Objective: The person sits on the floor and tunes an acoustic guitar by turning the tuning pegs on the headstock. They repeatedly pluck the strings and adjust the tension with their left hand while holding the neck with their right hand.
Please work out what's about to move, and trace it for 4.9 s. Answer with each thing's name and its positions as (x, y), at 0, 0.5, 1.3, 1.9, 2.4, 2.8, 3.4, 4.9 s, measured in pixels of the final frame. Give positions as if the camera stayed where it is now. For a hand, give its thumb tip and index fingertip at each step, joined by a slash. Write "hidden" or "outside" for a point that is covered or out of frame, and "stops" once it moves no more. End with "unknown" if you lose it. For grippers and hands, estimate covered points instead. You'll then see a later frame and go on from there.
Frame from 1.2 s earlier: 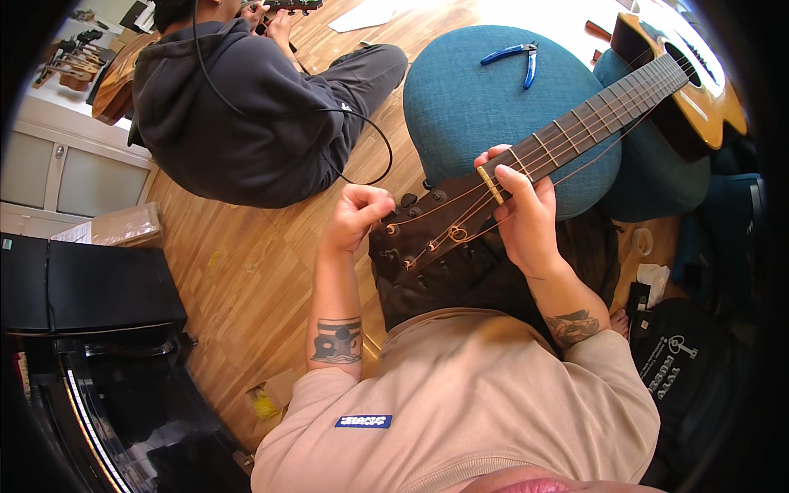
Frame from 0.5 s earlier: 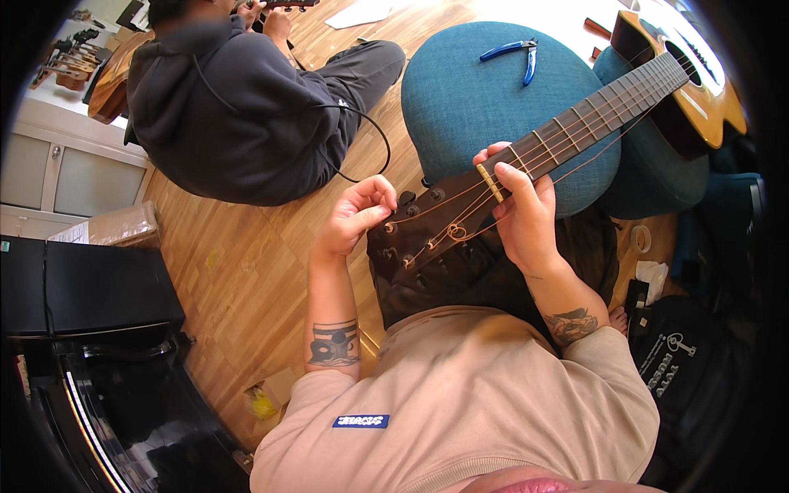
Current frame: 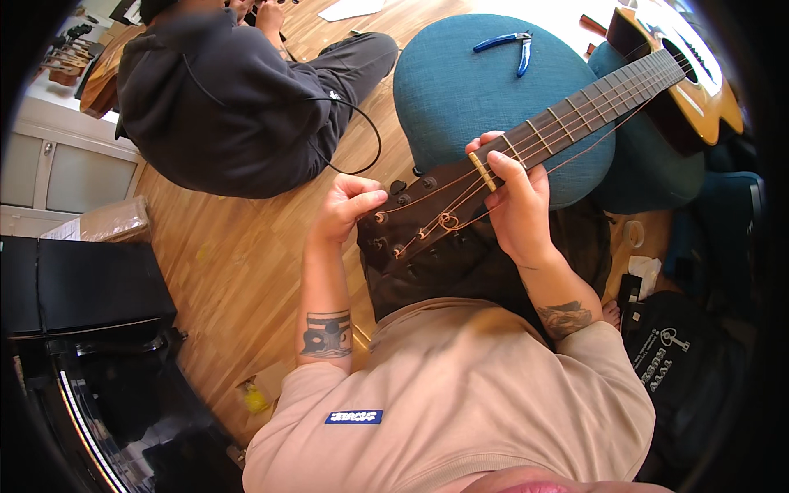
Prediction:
acoustic guitar: (600, 104) (625, 91) (633, 88) (633, 87) (639, 86) (633, 88) (621, 88) (589, 110)
left hand: (378, 195)/(368, 209) (375, 205)/(373, 198) (380, 202)/(370, 204) (376, 209)/(377, 200) (381, 209)/(381, 203) (379, 211)/(385, 201) (372, 204)/(384, 194) (383, 191)/(381, 188)

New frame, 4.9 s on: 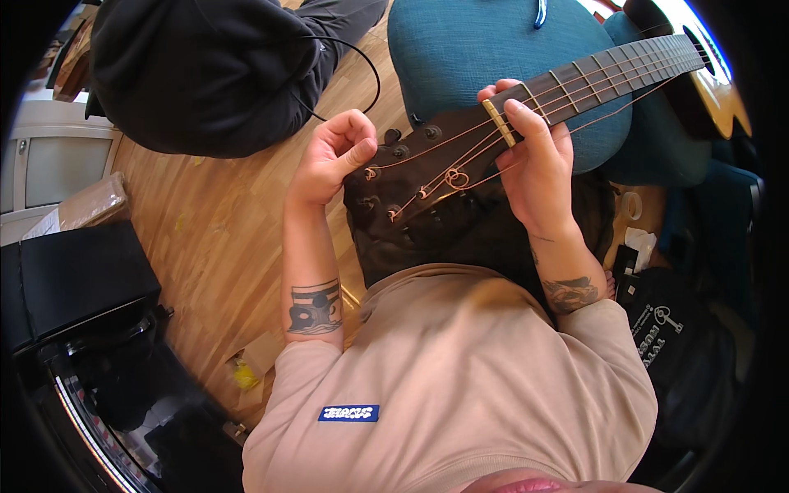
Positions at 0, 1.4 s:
acoustic guitar: (614, 74) (634, 64)
left hand: (373, 146)/(370, 143) (299, 213)/(248, 145)

